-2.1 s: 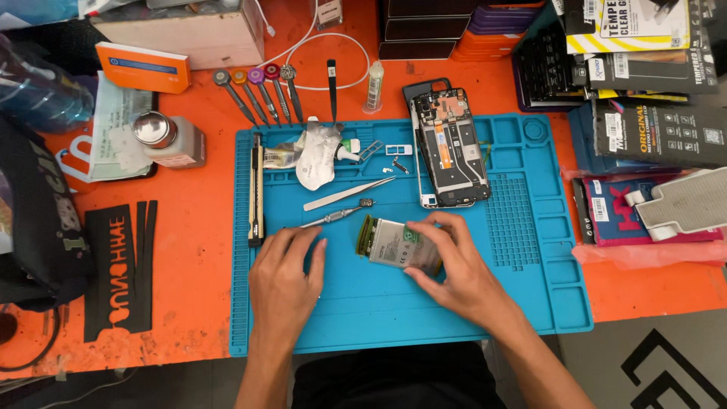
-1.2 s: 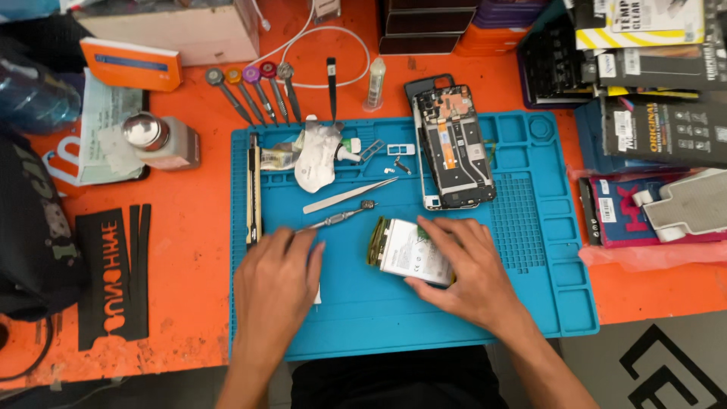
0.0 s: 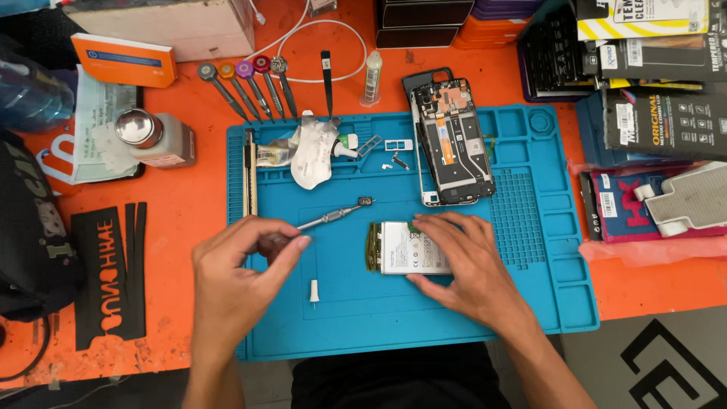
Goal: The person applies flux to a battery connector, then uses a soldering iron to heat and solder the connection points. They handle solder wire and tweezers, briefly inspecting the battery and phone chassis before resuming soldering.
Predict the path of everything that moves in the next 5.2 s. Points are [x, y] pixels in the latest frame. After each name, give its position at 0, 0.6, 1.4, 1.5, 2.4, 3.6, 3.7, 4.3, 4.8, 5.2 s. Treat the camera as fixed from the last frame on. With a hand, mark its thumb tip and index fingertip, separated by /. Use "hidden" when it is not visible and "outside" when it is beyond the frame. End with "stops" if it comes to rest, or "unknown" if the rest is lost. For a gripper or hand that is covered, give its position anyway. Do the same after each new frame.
silver tweezers: [278, 239] [315, 279] [333, 291] [333, 291] [333, 291] [334, 293] [329, 293] [291, 275] [313, 260] [319, 252]
left hand: [304, 238]/[298, 241] [346, 271]/[351, 248] [361, 278]/[365, 258] [361, 280]/[365, 260] [361, 279]/[365, 261] [360, 280]/[364, 260] [356, 278]/[360, 255] [312, 269]/[306, 264] [308, 268]/[309, 256] [311, 264]/[312, 249]
right hand: [409, 278]/[414, 223] [411, 276]/[403, 239] [410, 276]/[403, 237] [410, 276]/[403, 237] [409, 275]/[403, 238] [410, 276]/[402, 237] [411, 276]/[403, 236] [410, 279]/[405, 239] [410, 279]/[408, 231] [410, 277]/[408, 229]

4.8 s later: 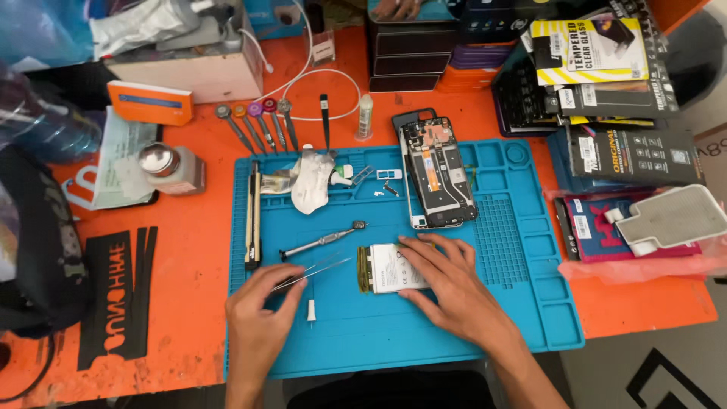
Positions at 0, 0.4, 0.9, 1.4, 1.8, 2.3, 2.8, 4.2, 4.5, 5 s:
small white nozzle cap: [311, 310] [311, 310] [326, 294] [340, 277] [345, 276] [350, 275] [348, 275] [349, 264] hidden hidden
opened phone chassis with circuit board: [438, 172] [438, 172] [438, 172] [438, 172] [438, 172] [438, 172] [438, 172] [449, 169] [439, 180] [414, 218]
thin phone midframe: [431, 176] [431, 176] [431, 176] [431, 176] [431, 176] [431, 176] [431, 176] [438, 175] [426, 193] [407, 231]
left hand: [303, 282]/[304, 271] [307, 281]/[307, 266] [327, 296]/[328, 290] [353, 282]/[345, 271] [349, 285]/[350, 270] [347, 284]/[349, 270] [344, 286]/[347, 268] [348, 273]/[347, 259] [356, 280]/[358, 258] [392, 278]/[390, 251]
right hand: [400, 294]/[397, 249] [400, 293]/[397, 247] [398, 292]/[396, 248] [396, 294]/[398, 244] [397, 296]/[397, 246] [396, 296]/[397, 248] [396, 294]/[392, 254] [473, 173]/[469, 176] [471, 197]/[467, 192] [442, 235]/[439, 229]

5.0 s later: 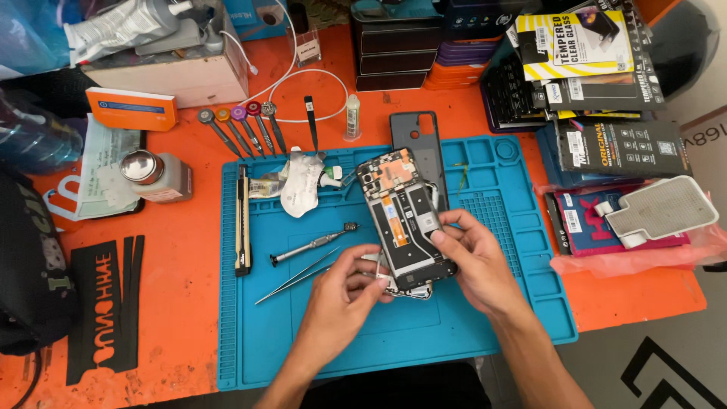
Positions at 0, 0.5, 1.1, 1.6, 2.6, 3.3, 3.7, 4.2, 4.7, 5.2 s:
opened phone chassis with circuit board: [407, 218] [449, 200] [439, 202] [446, 176] [431, 177] [442, 159] stops
thin phone midframe: [400, 231] [410, 176] [413, 164] [431, 153] stops
blue solder wire spool: hidden hidden hidden hidden hidden outside outside outside outside [390, 192]
left hand: [386, 279]/[383, 252] [394, 235]/[389, 198] [405, 223]/[408, 191] [356, 275]/[357, 253] [359, 286]/[362, 259] outside outside outside outside [391, 209]/[385, 188]
right hand: [435, 234]/[432, 228] [480, 217]/[475, 208] [469, 218]/[466, 209] [471, 200]/[470, 188] [458, 209]/[462, 195] outside outside outside outside [398, 205]/[396, 177]

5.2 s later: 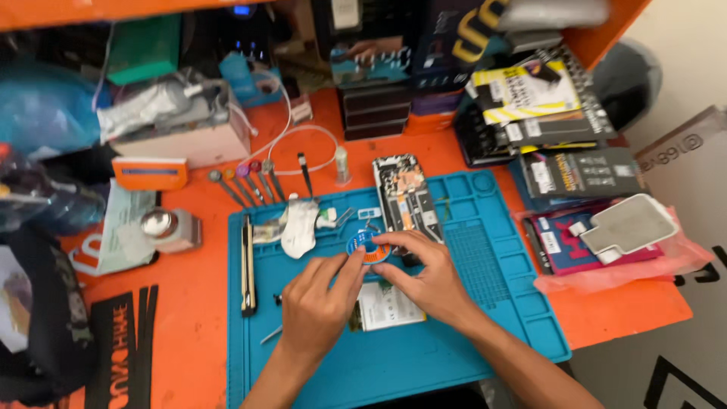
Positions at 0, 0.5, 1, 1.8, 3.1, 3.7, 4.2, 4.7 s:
blue solder wire spool: [369, 249] [371, 273] [370, 274] [379, 258] [383, 259] [386, 269] stops
left hand: [368, 268]/[362, 250] [370, 303]/[359, 255] [357, 287]/[352, 260] [365, 290]/[350, 251] [357, 280]/[358, 262] [358, 271]/[365, 246] [375, 287]/[369, 251] [353, 272]/[359, 265]
right hand: [374, 265]/[371, 238] [383, 277]/[377, 257] [377, 285]/[372, 256] [395, 261]/[379, 242] [408, 251]/[385, 253] [399, 254]/[389, 234] [393, 258]/[387, 240] [390, 278]/[395, 257]

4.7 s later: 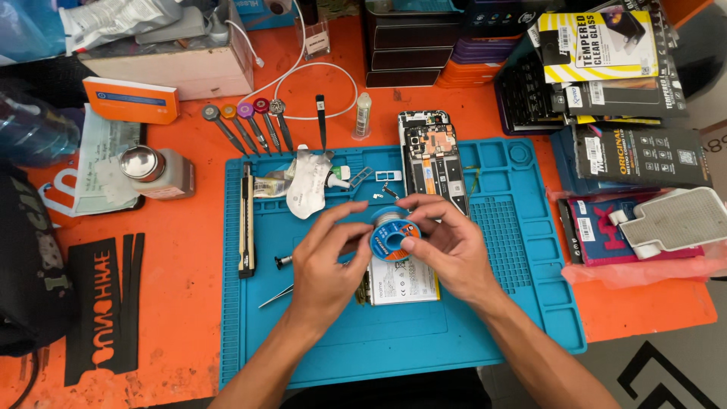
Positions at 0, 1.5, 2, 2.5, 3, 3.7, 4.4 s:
blue solder wire spool: [394, 234] [399, 248] [398, 243] [403, 249] [419, 222] [395, 230] [393, 231]
left hand: [366, 233]/[373, 226] [375, 244]/[385, 232] [380, 250]/[383, 250] [383, 253]/[386, 257] [361, 233]/[365, 220] [380, 246]/[383, 223] [372, 241]/[372, 225]
right hand: [404, 242]/[411, 220] [404, 262]/[408, 240] [403, 260]/[404, 236] [405, 257]/[399, 231] [411, 234]/[436, 179] [400, 250]/[401, 200] [408, 231]/[407, 215]

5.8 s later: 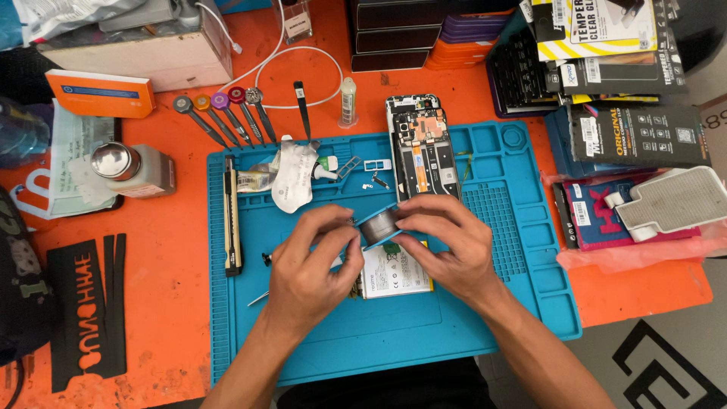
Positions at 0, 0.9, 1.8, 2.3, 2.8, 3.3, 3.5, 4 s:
blue solder wire spool: [381, 226] [379, 228] [382, 231] [383, 232] [415, 209] [394, 225] [380, 229] [364, 234]
left hand: [350, 234]/[356, 238] [351, 236]/[355, 244] [356, 238]/[364, 228] [355, 235]/[363, 235] [350, 236]/[353, 219] [393, 259]/[380, 200] [384, 262]/[362, 206] [356, 238]/[359, 204]
right hand: [397, 227]/[396, 221] [396, 232]/[396, 226] [395, 241]/[369, 227] [393, 243]/[392, 211] [435, 200]/[418, 176] [408, 214]/[399, 225] [417, 207]/[397, 226] [409, 228]/[397, 198]

